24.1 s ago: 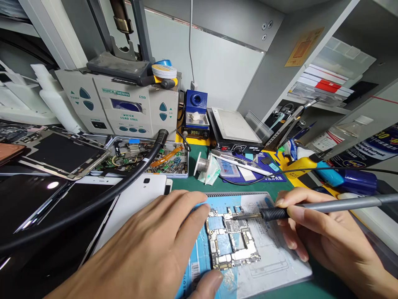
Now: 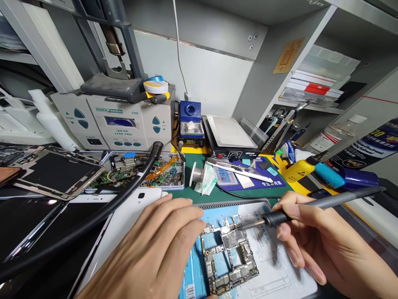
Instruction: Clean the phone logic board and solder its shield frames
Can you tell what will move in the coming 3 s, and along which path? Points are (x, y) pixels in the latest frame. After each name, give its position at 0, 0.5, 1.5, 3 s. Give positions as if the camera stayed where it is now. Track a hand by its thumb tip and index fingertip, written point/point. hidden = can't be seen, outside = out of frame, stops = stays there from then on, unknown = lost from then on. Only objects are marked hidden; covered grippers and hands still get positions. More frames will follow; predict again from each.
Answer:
soldering iron with gray handle: (305, 208) (306, 212) (306, 214) (305, 236)
left hand: (212, 271)/(206, 221) (199, 263)/(208, 229) (203, 266)/(210, 228) (205, 271)/(206, 233)
right hand: (284, 202)/(288, 221) (282, 209)/(278, 217) (280, 209)/(281, 224) (278, 231)/(283, 232)

